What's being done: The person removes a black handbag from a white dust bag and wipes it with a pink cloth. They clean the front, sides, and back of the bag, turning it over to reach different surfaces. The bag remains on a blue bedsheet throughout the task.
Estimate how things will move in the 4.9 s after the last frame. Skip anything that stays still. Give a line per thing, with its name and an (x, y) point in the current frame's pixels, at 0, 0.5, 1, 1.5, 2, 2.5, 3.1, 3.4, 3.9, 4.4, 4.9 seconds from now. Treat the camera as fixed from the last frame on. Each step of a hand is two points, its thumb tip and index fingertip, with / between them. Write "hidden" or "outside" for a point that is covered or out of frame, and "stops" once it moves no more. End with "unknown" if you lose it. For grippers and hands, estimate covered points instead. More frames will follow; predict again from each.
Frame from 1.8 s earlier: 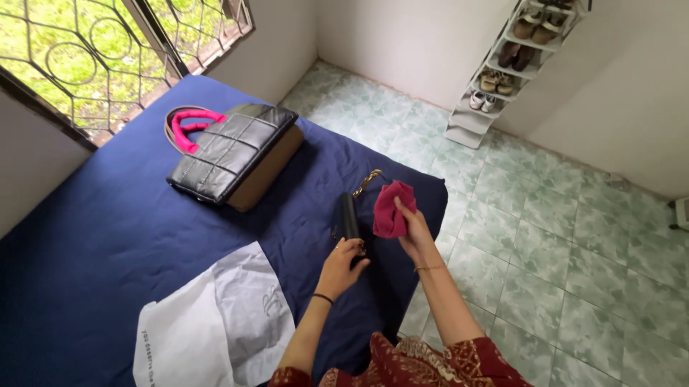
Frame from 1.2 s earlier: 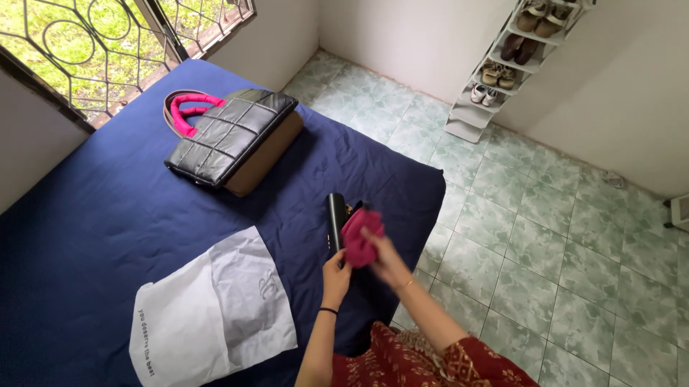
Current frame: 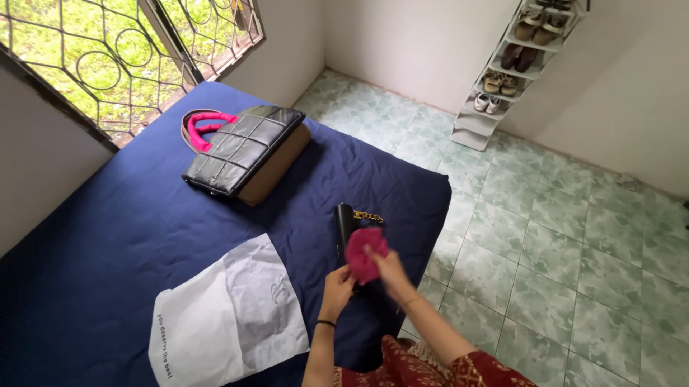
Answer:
pink cloth: (366, 254) (367, 262) (371, 264) (371, 261) (361, 255) (399, 211) (399, 227) (377, 240) (374, 242) (380, 249) (361, 256)
left hand: (357, 273)/(362, 272) (358, 267)/(362, 272) (366, 268)/(362, 262) (357, 269)/(360, 262) (363, 273)/(367, 272) (374, 267)/(378, 265) (374, 275)/(377, 278) (370, 266)/(374, 272) (369, 262)/(372, 270) (356, 258)/(363, 259) (362, 277)/(364, 283)
right hand: (361, 245)/(363, 252) (367, 249)/(362, 251) (369, 254)/(363, 254) (385, 256)/(382, 256) (357, 251)/(359, 261) (405, 213)/(399, 205) (402, 219)/(399, 224) (380, 233)/(380, 236) (375, 238)/(376, 239) (386, 246)/(385, 248) (367, 251)/(367, 254)

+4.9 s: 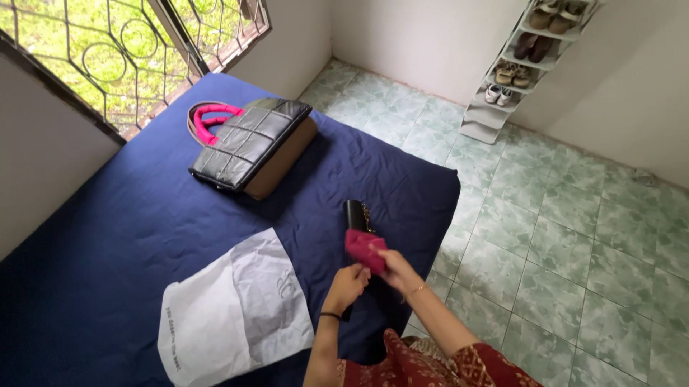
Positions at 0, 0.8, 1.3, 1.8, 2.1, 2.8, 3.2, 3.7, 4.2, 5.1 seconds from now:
small black handbag with gold chain strap: (355, 224) (356, 234) (355, 231) (354, 231) (356, 234) (354, 234) (355, 234) (356, 237) (355, 240) (353, 233)
pink cloth: (365, 250) (384, 224) (385, 212) (378, 233) (389, 221) (379, 232) (384, 228) (393, 216) (378, 225) (376, 221)
left hand: (366, 272)/(368, 278) (366, 270)/(365, 282) (364, 252)/(368, 264) (368, 255)/(372, 266) (374, 260)/(377, 273) (372, 260)/(377, 272) (369, 260)/(374, 272) (368, 277)/(370, 285) (355, 281)/(357, 293) (367, 250)/(364, 272)
right hand: (371, 246)/(371, 249) (387, 226)/(382, 222) (388, 206)/(385, 211) (383, 229)/(381, 234) (388, 214)/(387, 222) (381, 222)/(380, 227) (385, 219)/(385, 225) (394, 205)/(393, 212) (382, 224)/(380, 220) (381, 222)/(367, 221)

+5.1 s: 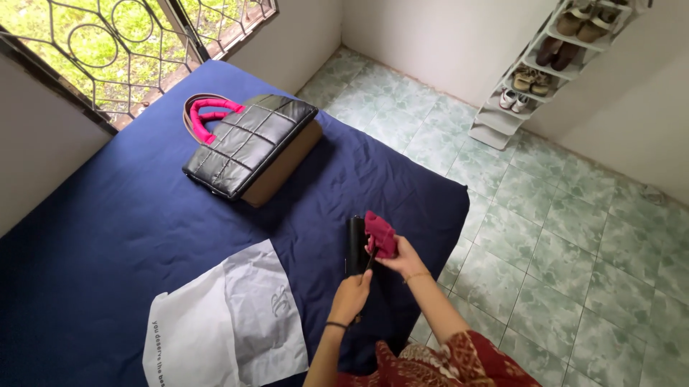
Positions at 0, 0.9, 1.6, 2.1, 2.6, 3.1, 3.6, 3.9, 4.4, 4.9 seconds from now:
small black handbag with gold chain strap: (356, 250) (359, 283) (362, 276) (358, 282) (360, 282) (358, 274) (361, 271) (378, 282) (362, 275) (362, 268)
pink cloth: (380, 234) (361, 245) (355, 223) (357, 244) (349, 228) (393, 238) (418, 263) (421, 266) (413, 263) (394, 287)
left hand: (370, 271)/(365, 294) (359, 259)/(361, 265) (355, 258)/(357, 270) (350, 255)/(354, 263) (351, 254)/(353, 266) (341, 258)/(325, 254) (363, 285)/(346, 266) (373, 297)/(366, 275) (318, 245)/(308, 224) (379, 291)/(368, 267)
right hand: (385, 235)/(371, 233) (361, 241)/(361, 248) (361, 216)/(355, 223) (359, 240)/(358, 246) (348, 220)/(346, 230) (394, 222)/(391, 231) (424, 252)/(418, 261) (425, 258)/(421, 263) (417, 267)/(414, 261) (409, 257)/(393, 269)

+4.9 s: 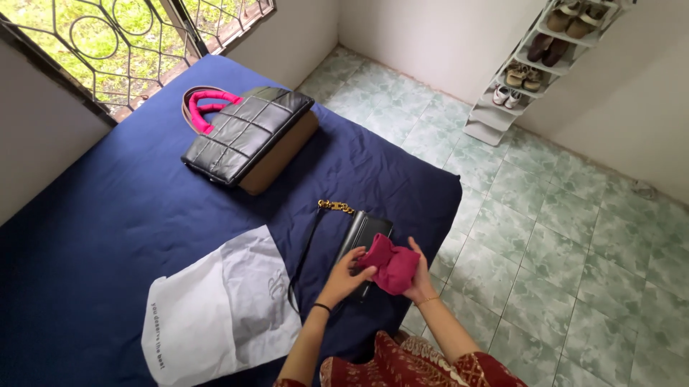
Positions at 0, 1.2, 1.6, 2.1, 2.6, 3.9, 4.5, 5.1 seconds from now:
small black handbag with gold chain strap: (360, 249) (363, 257) (362, 264) (364, 251) (363, 248) (365, 252) stops
pink cloth: (391, 264) (409, 254) (374, 251) (378, 240) (388, 236) (392, 236) (399, 221) (372, 224)
left hand: (376, 270)/(366, 249) (363, 296)/(328, 276) (373, 304)/(329, 282) (361, 295)/(327, 259) (362, 291)/(332, 261) (361, 296)/(333, 263) (362, 294)/(334, 263) (360, 289)/(323, 265)
right hand: (404, 234)/(389, 246) (410, 253)/(414, 230) (369, 272)/(356, 253) (372, 256)/(359, 244) (396, 253)/(372, 243) (399, 251)/(378, 245) (405, 238)/(383, 226) (374, 243)/(352, 234)

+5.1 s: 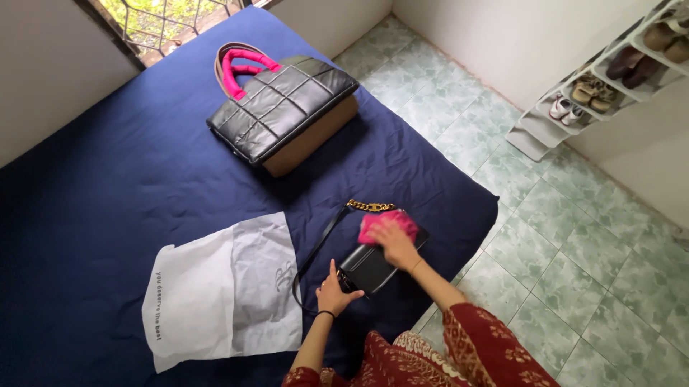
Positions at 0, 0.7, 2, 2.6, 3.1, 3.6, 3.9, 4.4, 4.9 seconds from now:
small black handbag with gold chain strap: (377, 258) (390, 252) (385, 248) (385, 247) (382, 251) (379, 250) stops
pink cloth: (389, 228) (370, 242) (388, 279) (377, 274) (413, 225) (417, 239) (424, 226) (404, 255) (392, 280)
left hand: (363, 293)/(330, 259) (357, 298)/(324, 260) (359, 306)/(336, 266) (366, 308)/(337, 266) (378, 303)/(338, 259) (376, 293)/(335, 257) (362, 276)/(336, 257) (355, 275)/(335, 255) (355, 274)/(336, 254)
right hand: (387, 248)/(366, 234) (361, 257)/(350, 247) (396, 309)/(372, 288) (378, 302)/(359, 280) (414, 240)/(394, 225) (422, 263)/(404, 239) (421, 245)/(414, 220) (399, 276)/(392, 252) (387, 300)/(375, 279)

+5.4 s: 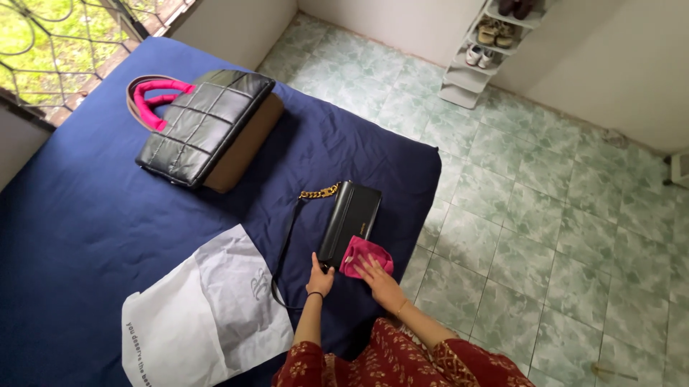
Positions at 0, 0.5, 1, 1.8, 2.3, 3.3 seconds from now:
pink cloth: (366, 259) (376, 213) (380, 203) (367, 260) (376, 211) (358, 251)
left hand: (332, 266)/(313, 250) (344, 262)/(314, 254) (343, 260)/(313, 254) (332, 254)/(312, 254) (354, 267)/(311, 253) (349, 292)/(314, 255)
right hand: (370, 278)/(351, 265) (383, 231)/(367, 212) (384, 224)/(369, 203) (371, 278)/(351, 265) (382, 232)/(365, 213) (368, 275)/(340, 264)

